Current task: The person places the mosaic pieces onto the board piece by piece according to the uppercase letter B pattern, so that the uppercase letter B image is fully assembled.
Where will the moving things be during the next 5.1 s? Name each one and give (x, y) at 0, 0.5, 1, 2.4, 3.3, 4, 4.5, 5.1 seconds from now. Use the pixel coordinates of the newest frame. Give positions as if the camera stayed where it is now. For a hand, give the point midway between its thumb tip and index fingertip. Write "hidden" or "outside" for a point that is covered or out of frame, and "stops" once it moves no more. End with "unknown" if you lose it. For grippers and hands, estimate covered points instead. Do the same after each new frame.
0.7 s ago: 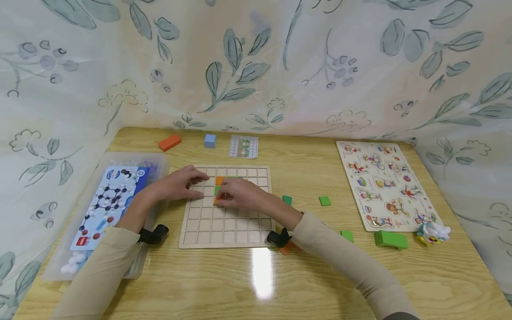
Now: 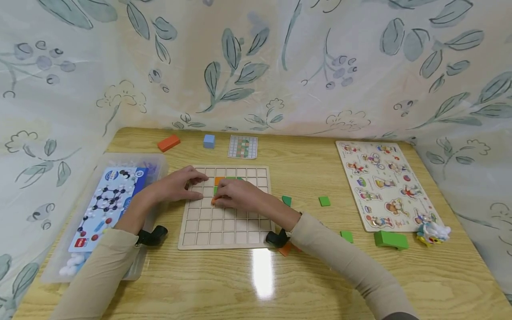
green square tile: (324, 202) (324, 202) (324, 202) (324, 202) (324, 202) (325, 202) (276, 203) (230, 201)
right hand: (216, 205) (217, 205) (245, 214) (326, 201) (325, 202) (326, 203) (276, 205) (230, 203)

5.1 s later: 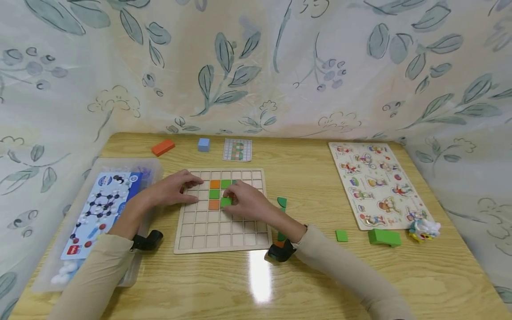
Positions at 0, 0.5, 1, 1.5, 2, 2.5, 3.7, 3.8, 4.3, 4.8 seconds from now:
right hand: (225, 205) (224, 206) (224, 207) (233, 205) (280, 199) stops

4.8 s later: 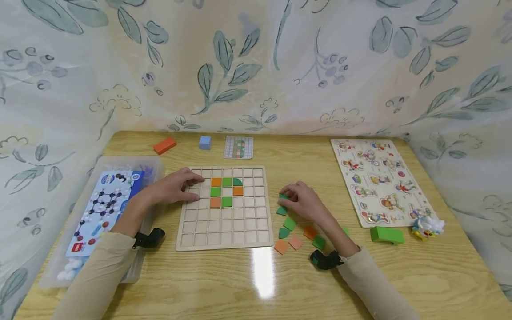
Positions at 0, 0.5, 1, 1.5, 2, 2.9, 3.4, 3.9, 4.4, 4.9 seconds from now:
dark green quarter-circle tile: (283, 196) (284, 197) (285, 196) (285, 195) (249, 197) (237, 204) stops
right hand: (282, 199) (282, 200) (286, 199) (287, 199) (249, 202) (238, 205) (238, 204) (238, 205) (294, 215) (301, 220)

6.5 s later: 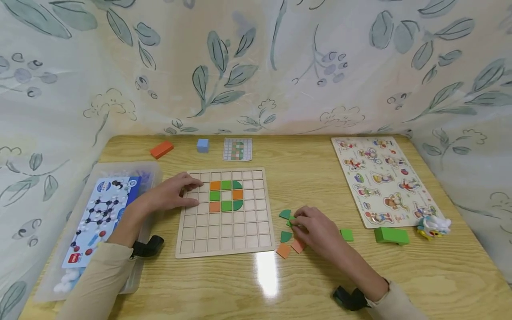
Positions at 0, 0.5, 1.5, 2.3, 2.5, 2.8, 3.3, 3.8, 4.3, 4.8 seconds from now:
green square tile: (291, 222) (291, 222) (236, 222) (213, 218) stops
right hand: (294, 229) (294, 231) (237, 226) (212, 221) (212, 222) (212, 222) (212, 223) (264, 210) (283, 208) (284, 215)

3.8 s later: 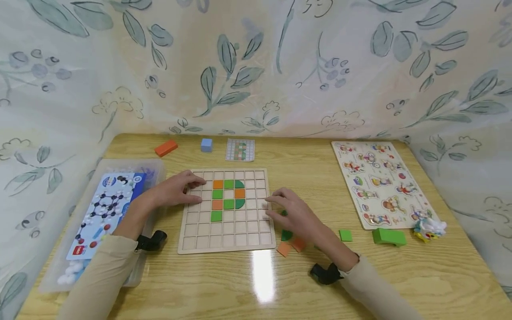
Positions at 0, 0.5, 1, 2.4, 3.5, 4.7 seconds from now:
orange square tile: (313, 235) (313, 235) (313, 235) (313, 234) (312, 231) (235, 216)
right hand: (266, 209) (285, 208) (285, 214) (315, 235) (310, 233) (234, 219)

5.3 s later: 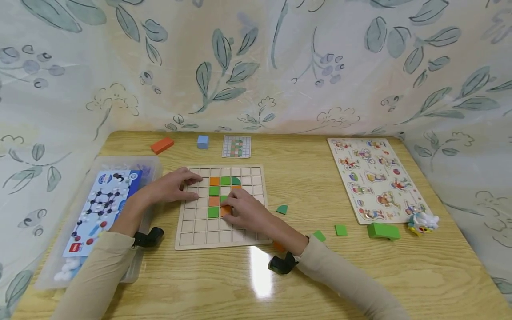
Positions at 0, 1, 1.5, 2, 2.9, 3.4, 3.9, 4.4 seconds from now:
right hand: (223, 214) (225, 215) (268, 214) (317, 223) (284, 229) stops

